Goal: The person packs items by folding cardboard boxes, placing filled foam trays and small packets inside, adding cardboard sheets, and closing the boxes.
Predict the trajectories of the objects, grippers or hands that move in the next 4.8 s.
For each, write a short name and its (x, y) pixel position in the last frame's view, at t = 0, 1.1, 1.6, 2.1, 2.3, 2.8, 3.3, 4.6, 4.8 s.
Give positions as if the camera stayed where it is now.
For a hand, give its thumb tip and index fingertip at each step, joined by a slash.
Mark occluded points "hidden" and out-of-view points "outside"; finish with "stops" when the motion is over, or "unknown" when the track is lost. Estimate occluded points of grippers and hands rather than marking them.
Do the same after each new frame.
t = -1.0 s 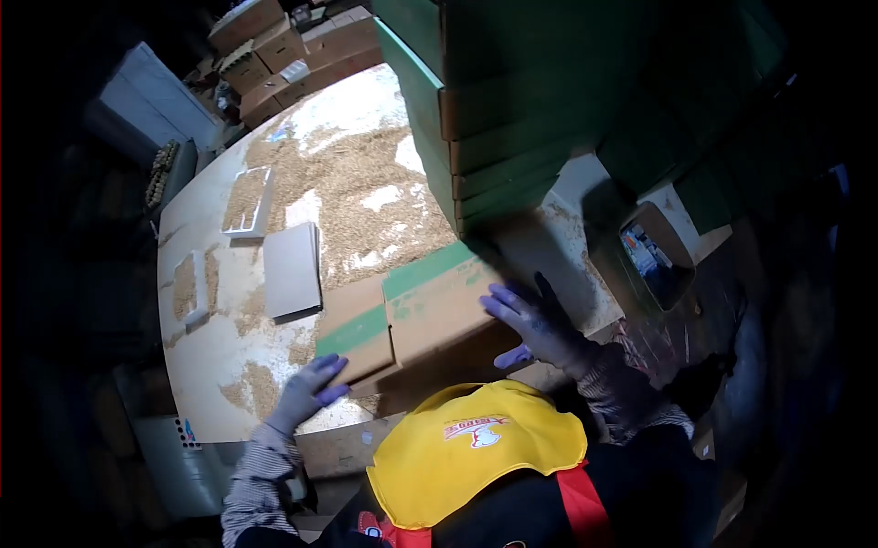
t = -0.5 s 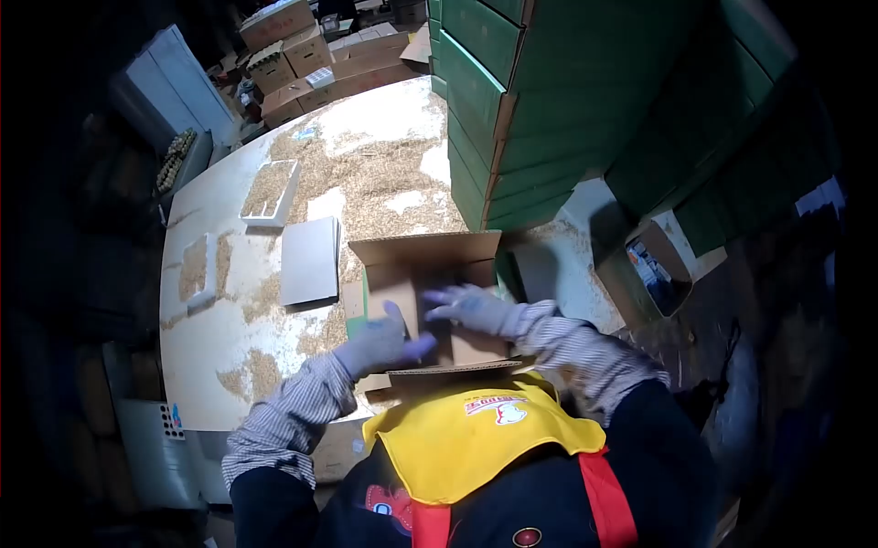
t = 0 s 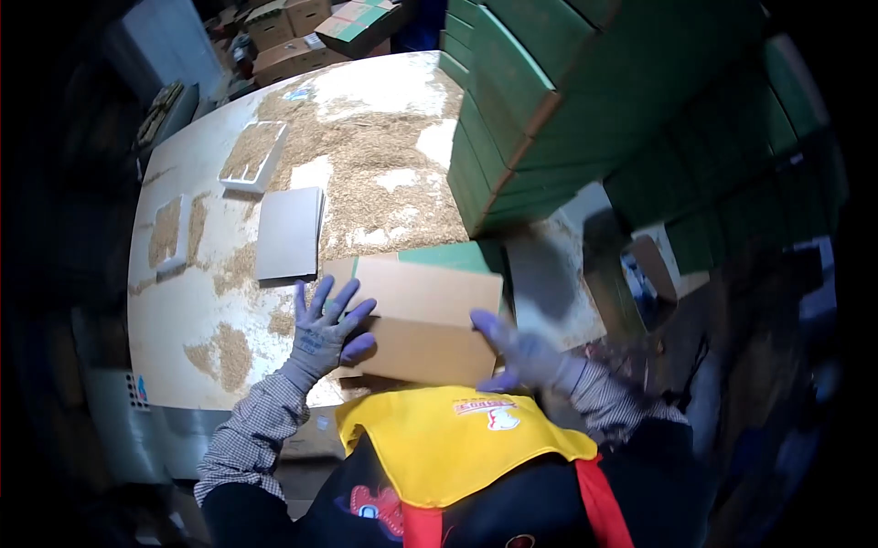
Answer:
green and brown cardboard box: (423, 323) (412, 283) (408, 291) (414, 299) stops
white foam tray filled with husks: (252, 153) (238, 177) (264, 243) (413, 291) (411, 299) stops
grey cardboard sheet: (288, 233) (288, 233) (288, 233) (288, 233) (288, 233) (297, 230) (265, 237) (220, 302) (262, 272)
small printed packet: hidden hidden hidden hidden hidden hidden hidden (605, 265) (426, 298)
left hand: (366, 326)/(372, 302) (225, 202)/(231, 204) (205, 284)/(217, 275) (363, 315)/(352, 313) (368, 299)/(354, 296) (285, 250)/(282, 242) (237, 252)/(235, 241) (225, 325)/(220, 311) (273, 300)/(254, 276)
right hand: (482, 365)/(480, 301) (465, 256)/(469, 234) (463, 224)/(454, 221) (468, 220)/(459, 229) (470, 230)/(462, 229) (614, 295)/(633, 292) (585, 279)/(588, 279) (605, 278)/(605, 272) (445, 304)/(446, 269)

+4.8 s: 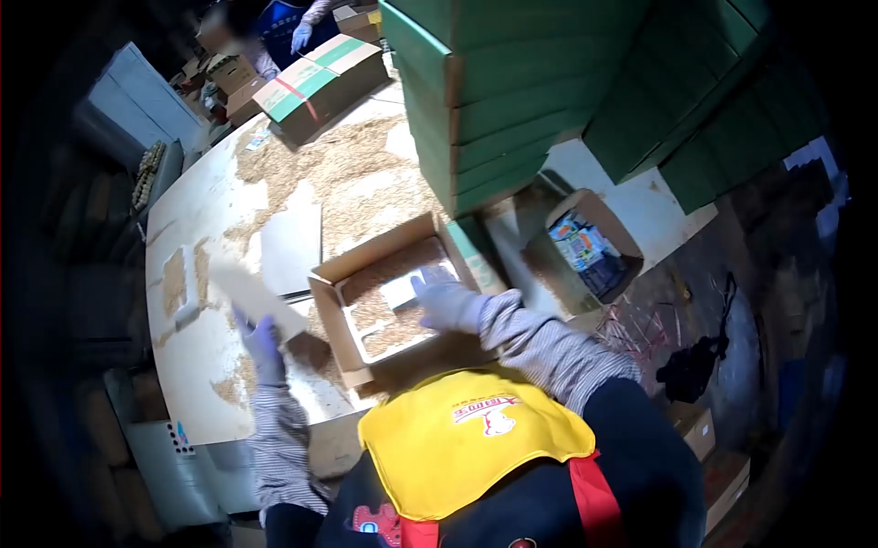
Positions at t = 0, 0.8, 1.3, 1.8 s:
grey cardboard sheet: (257, 299) (411, 315) hidden hidden
left hand: (268, 321)/(248, 303) (365, 312)/(357, 310) unknown
right hand: (421, 293)/(416, 258) (433, 294)/(450, 272) outside outside

